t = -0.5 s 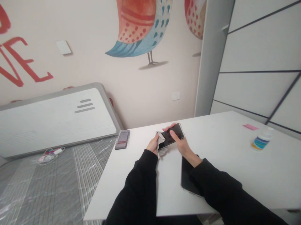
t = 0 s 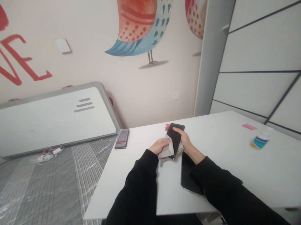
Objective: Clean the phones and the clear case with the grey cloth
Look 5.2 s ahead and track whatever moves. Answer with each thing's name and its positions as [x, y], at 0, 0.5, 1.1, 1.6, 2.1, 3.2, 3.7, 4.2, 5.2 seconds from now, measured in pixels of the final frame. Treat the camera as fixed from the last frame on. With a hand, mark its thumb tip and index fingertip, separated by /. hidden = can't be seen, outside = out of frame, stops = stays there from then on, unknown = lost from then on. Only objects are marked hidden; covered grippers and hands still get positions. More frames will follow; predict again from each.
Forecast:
grey cleaning cloth: [167, 150] [165, 146] hidden hidden [167, 144] [159, 136] [154, 136] [163, 138] [183, 143]
black phone with white back: [174, 139] [170, 143] [167, 143] [177, 135] [179, 136] [184, 137] [182, 138] [180, 130] [163, 157]
right hand: [172, 128]/[168, 126] [166, 130]/[164, 131] [169, 126]/[166, 123] [186, 119]/[179, 121] [189, 120]/[180, 123] [186, 118]/[177, 121] [186, 118]/[177, 123] [180, 123]/[176, 119] [154, 163]/[149, 156]

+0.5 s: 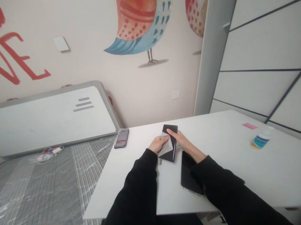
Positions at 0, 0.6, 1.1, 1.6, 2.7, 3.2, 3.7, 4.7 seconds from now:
grey cleaning cloth: [165, 146] hidden hidden [166, 143] [158, 136] [154, 135] [163, 137] [183, 142]
black phone with white back: [169, 142] [167, 142] [177, 135] [179, 135] [184, 137] [182, 137] [180, 130] [163, 156]
right hand: [166, 129]/[164, 131] [169, 126]/[166, 123] [185, 119]/[179, 120] [189, 119]/[180, 122] [186, 117]/[177, 120] [186, 118]/[177, 122] [180, 123]/[176, 119] [154, 162]/[148, 156]

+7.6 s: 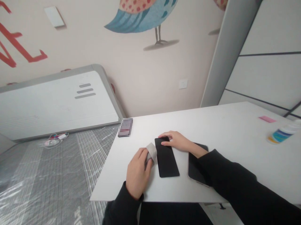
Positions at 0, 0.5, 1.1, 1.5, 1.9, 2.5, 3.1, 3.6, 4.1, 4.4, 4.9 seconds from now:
grey cleaning cloth: [151, 153] [164, 155] [165, 161] stops
black phone with white back: [166, 157] [176, 174] stops
lilac phone: [198, 165] [198, 165] [221, 173] [211, 176] [183, 152] [169, 141] [169, 143] [166, 136] [166, 133] stops
clear phone case: [198, 165] [198, 165] [221, 173] [211, 176] [182, 152] [169, 141] [169, 143] [166, 136] [166, 133] stops
left hand: [150, 159]/[154, 152] [183, 181]/[184, 162] [204, 193]/[210, 160] [182, 178]/[204, 154] [168, 146]/[183, 134] [159, 141]/[169, 127] [157, 144]/[169, 129] [156, 139]/[164, 122] [156, 136]/[162, 120] stops
right hand: [161, 144]/[158, 139] [194, 135]/[192, 138] [226, 154]/[223, 156] [233, 169]/[217, 169] [197, 153]/[192, 151] [180, 139]/[176, 139] [178, 143]/[176, 142] [178, 139]/[171, 135] [177, 141]/[171, 132] [176, 142]/[171, 132] [178, 142]/[171, 130]

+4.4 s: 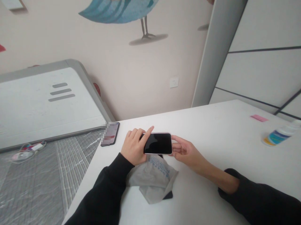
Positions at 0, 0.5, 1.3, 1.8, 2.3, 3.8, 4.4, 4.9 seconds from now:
grey cleaning cloth: [154, 178] [154, 178] [154, 178] [154, 178] [154, 178] [143, 146] [140, 145] [160, 131]
lilac phone: [157, 143] [156, 144] [154, 147] [127, 133] [140, 137] hidden hidden [156, 140]
clear phone case: [157, 143] [156, 144] [157, 148] [186, 146] [197, 154] [201, 155] stops
left hand: [146, 146]/[152, 127] [145, 146]/[152, 127] [161, 163]/[158, 132] [131, 131]/[140, 127] [132, 126]/[151, 130] unknown
right hand: [167, 153]/[161, 139] [168, 154]/[161, 137] [171, 156]/[161, 140] [184, 128]/[180, 127] [179, 136]/[175, 136] [143, 145]/[141, 127] [142, 141]/[147, 121] [164, 121]/[158, 122]

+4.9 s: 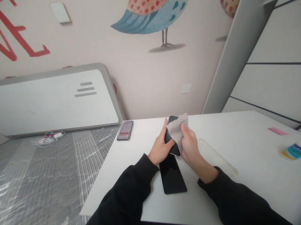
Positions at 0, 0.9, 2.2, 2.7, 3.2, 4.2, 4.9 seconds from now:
grey cleaning cloth: [177, 129] [181, 125] [168, 123] [172, 123] [170, 136] [188, 117] [176, 120]
lilac phone: [173, 137] [177, 145] [169, 141] [174, 143] [176, 124] [184, 136] [180, 132]
left hand: [179, 138]/[168, 118] [172, 129]/[188, 124] [166, 129]/[173, 120] [167, 130]/[176, 123] [176, 133]/[177, 116] [192, 141]/[189, 124] [187, 140]/[186, 121]
right hand: [181, 122]/[173, 123] [176, 126]/[183, 110] [169, 132]/[168, 115] [172, 123]/[165, 118] [172, 132]/[166, 122] [188, 117]/[179, 119] [167, 128]/[162, 121]

